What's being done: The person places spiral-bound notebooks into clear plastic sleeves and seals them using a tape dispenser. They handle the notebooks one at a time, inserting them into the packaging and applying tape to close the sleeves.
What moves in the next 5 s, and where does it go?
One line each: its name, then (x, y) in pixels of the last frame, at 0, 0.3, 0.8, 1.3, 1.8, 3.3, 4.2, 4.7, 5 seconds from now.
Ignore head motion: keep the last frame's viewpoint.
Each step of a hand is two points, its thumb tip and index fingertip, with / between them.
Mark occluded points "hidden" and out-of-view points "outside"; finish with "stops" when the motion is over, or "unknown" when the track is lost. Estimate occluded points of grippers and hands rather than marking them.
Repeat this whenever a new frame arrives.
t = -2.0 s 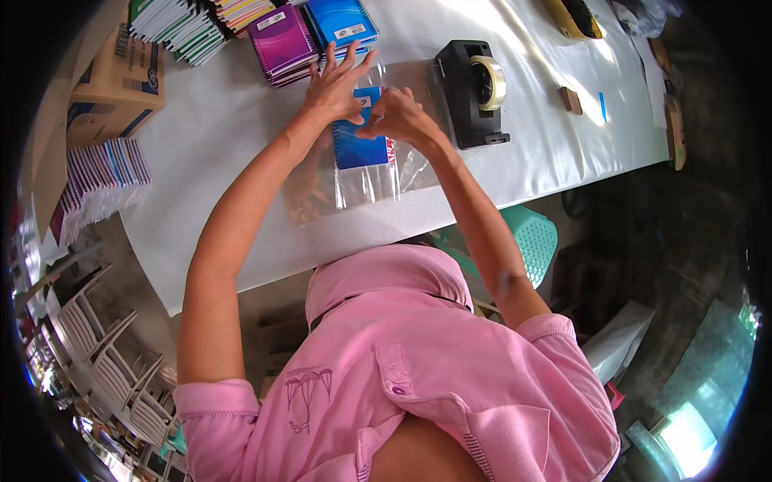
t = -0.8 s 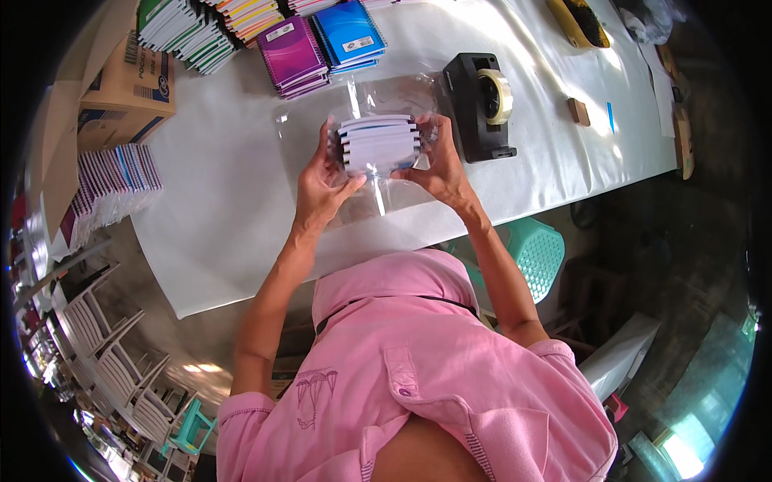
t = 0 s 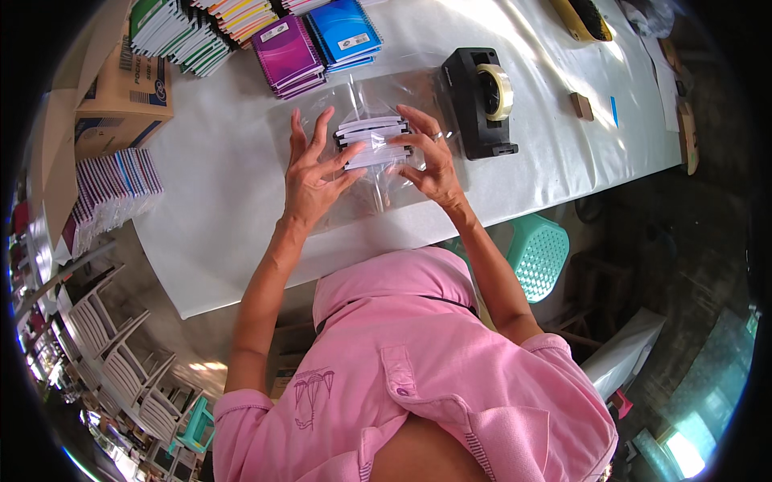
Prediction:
left hand: (358, 170)/(365, 146) (359, 145)/(361, 118) (358, 145)/(370, 128) (351, 174)/(378, 132) (358, 172)/(336, 127) (368, 117)/(374, 95) (377, 119)/(403, 86) (381, 123)/(402, 96) (373, 135)/(388, 117)
right hand: (387, 173)/(391, 143) (385, 146)/(390, 133) (390, 137)/(380, 129) (497, 124)/(495, 113) (391, 165)/(396, 115) (383, 141)/(384, 135) (391, 134)/(380, 111) (374, 144)/(367, 108) (391, 138)/(399, 108)

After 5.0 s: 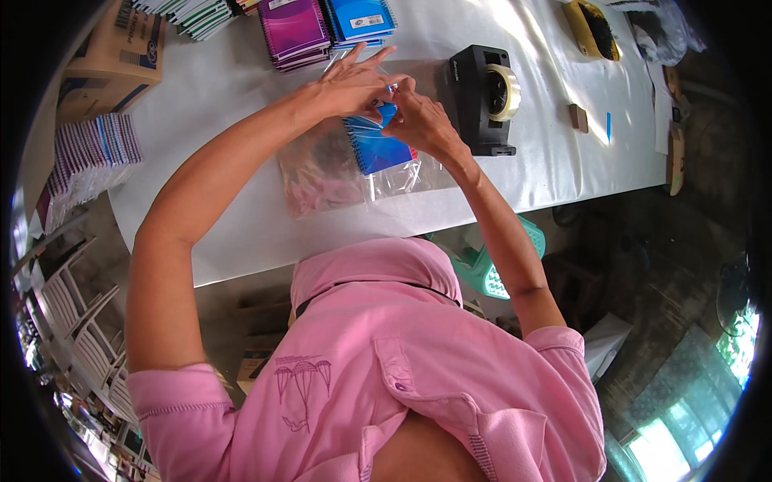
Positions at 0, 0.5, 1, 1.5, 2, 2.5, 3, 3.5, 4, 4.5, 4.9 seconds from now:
left hand: (370, 119)/(387, 103) (365, 119)/(392, 103) (356, 98)/(369, 73) (364, 156)/(332, 96) (344, 167)/(336, 135) (349, 141)/(364, 117) (348, 146)/(363, 118) (334, 153)/(373, 120) (333, 149)/(377, 118) (340, 145)/(380, 114) (339, 147)/(375, 114)
right hand: (389, 125)/(401, 96) (383, 129)/(397, 94) (382, 127)/(397, 111) (387, 161)/(407, 104) (393, 165)/(409, 123) (382, 141)/(388, 127) (384, 128)/(375, 116) (509, 140)/(505, 141) (499, 167)/(495, 168) (374, 156)/(375, 169) (376, 143)/(374, 159)

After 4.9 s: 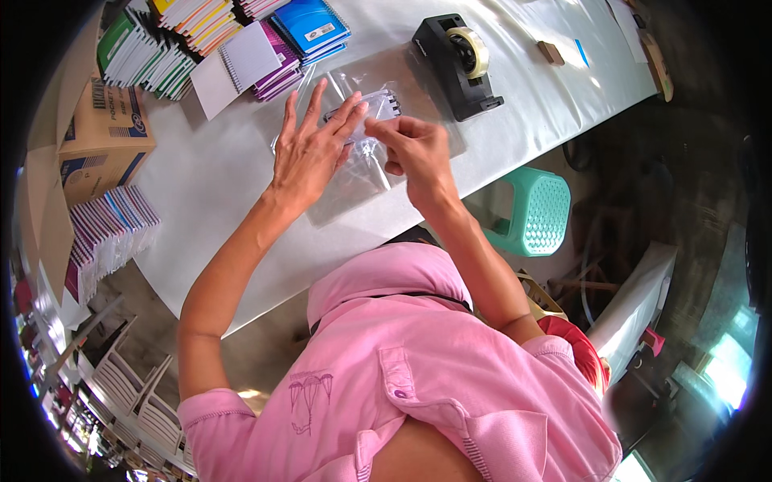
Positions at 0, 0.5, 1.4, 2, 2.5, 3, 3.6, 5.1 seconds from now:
left hand: (341, 146)/(362, 104) (367, 130)/(372, 82) (345, 119)/(308, 84) (341, 160)/(339, 129) (355, 152)/(363, 121) (361, 148)/(353, 115) (352, 133)/(362, 113) (344, 148)/(373, 109)
right hand: (372, 127)/(375, 143) (364, 146)/(382, 163) (403, 135)/(391, 100) (389, 158)/(386, 121) (380, 141)/(378, 121) (387, 151)/(384, 121) (376, 127)/(378, 118) (490, 93)/(490, 95)

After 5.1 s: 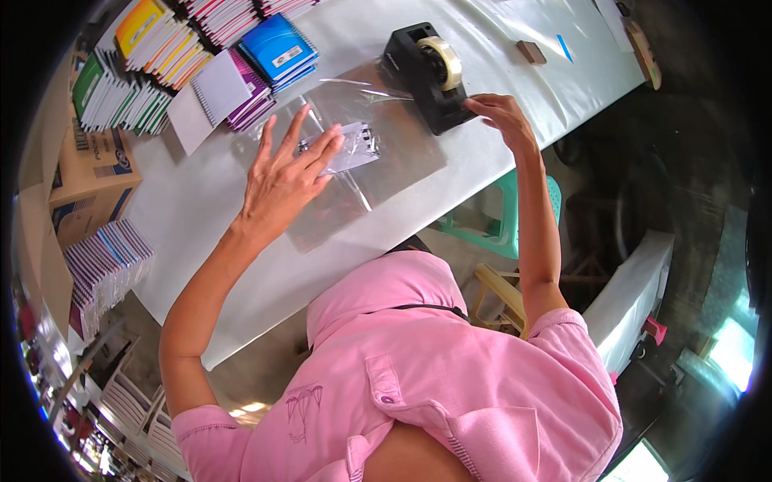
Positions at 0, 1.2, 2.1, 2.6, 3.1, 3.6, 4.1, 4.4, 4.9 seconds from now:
plastic-wrapped bundle of spiral notebooks: (346, 147) (347, 147) (357, 174) (271, 186) (161, 287) stops
clear plastic sleeve: hidden hidden (346, 139) (346, 139) (311, 156) (328, 154) (334, 146) (344, 145) (345, 142)
left hand: (318, 178)/(342, 137) (317, 177)/(340, 137) (336, 174)/(347, 144) (353, 195)/(338, 165) (365, 197)/(347, 163) (347, 189)/(355, 162) (347, 195)/(349, 156) (355, 163)/(362, 130) (391, 161)/(386, 114)
right hand: (467, 103)/(468, 103) (401, 153)/(401, 167) (386, 151)/(364, 171) (262, 181)/(266, 154) (170, 285)/(161, 253) (358, 136)/(358, 110) (374, 144)/(370, 128) (440, 150)/(458, 139) (436, 117)/(470, 95)

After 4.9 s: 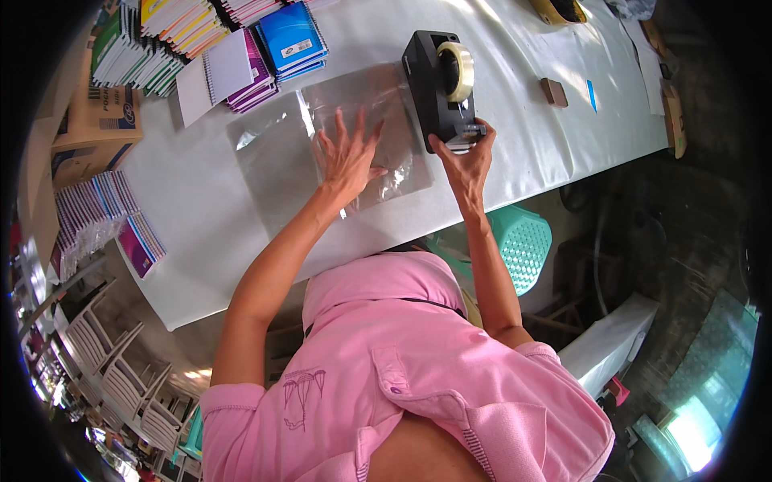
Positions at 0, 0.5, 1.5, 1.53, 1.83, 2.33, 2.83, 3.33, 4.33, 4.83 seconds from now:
black tape dispenser: (443, 90) (438, 89) (432, 96) (431, 95) (434, 94) (433, 93) (434, 94) (430, 95) (382, 86) (382, 86)
purple spiral notebook: (227, 67) (227, 67) (227, 67) (227, 67) (227, 67) (227, 67) (227, 67) (227, 67) (228, 64) (212, 60)
left hand: (380, 173)/(385, 125) (379, 154)/(397, 114) (395, 145)/(393, 90) (393, 141)/(393, 89) (386, 136)/(390, 83) (386, 123)/(384, 71) (375, 112)/(386, 84) (379, 113)/(381, 83) (201, 109)/(199, 94) (245, 67)/(265, 48)
right hand: (432, 139)/(474, 123) (425, 138)/(467, 122) (412, 150)/(457, 133) (412, 150)/(457, 133) (417, 147)/(459, 132) (416, 147)/(458, 131) (415, 150)/(457, 134) (409, 150)/(454, 134) outside outside

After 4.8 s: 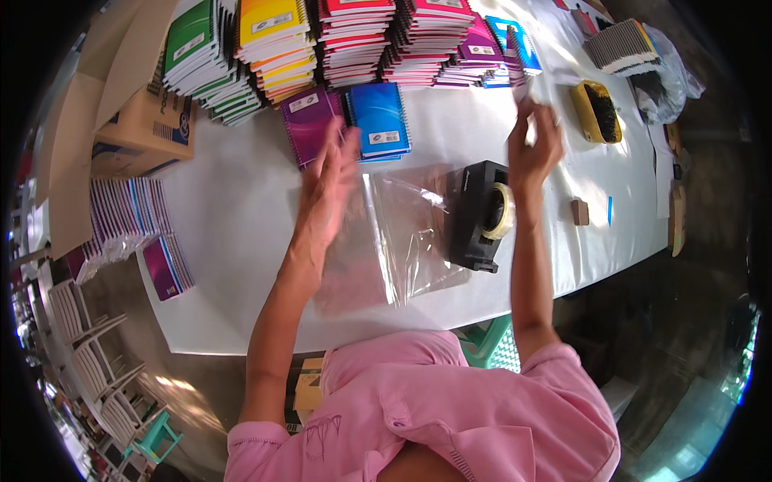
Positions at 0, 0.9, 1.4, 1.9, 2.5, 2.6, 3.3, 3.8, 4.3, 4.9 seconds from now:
purple spiral notebook: (312, 124) (315, 114) (256, 182) (226, 156) hidden hidden hidden hidden hidden hidden
purple spiral notebook: (516, 63) (275, 200) (247, 203) hidden hidden hidden hidden hidden hidden hidden
blue spiral notebook: (379, 119) (306, 167) (282, 212) (272, 181) hidden hidden hidden hidden hidden hidden
green spiral notebook: (191, 34) (191, 34) (191, 34) (186, 45) (288, 138) (297, 145) (366, 155) (380, 164) hidden hidden
yellow spiral notebook: (269, 17) (269, 17) (269, 17) (269, 17) (252, 28) (240, 101) (336, 128) (325, 125) hidden hidden
red spiral notebook: outside outside outside outside outside outside (343, 86) (364, 110) (350, 138) hidden
pink spiral notebook: outside outside outside outside outside outside outside outside (309, 149) (248, 163)
green spiral notebook: hidden hidden hidden hidden (190, 35) (190, 35) (190, 35) (190, 35) (192, 32) (278, 145)
left hand: (348, 151)/(367, 132) (272, 175)/(286, 162) (236, 192)/(258, 173) (204, 160)/(222, 145) (241, 137)/(275, 124) (241, 140)/(283, 124) (304, 112)/(324, 101) (307, 105)/(343, 96) (256, 153)/(297, 133) (221, 158)/(258, 134)
right hand: (513, 115)/(510, 100) (329, 129)/(351, 118) (284, 156)/(293, 144) (239, 62)/(210, 64) (293, 20)/(271, 20) (283, 55)/(257, 60) (387, 107)/(359, 98) outside (213, 55)/(207, 49) (235, 99)/(216, 113)

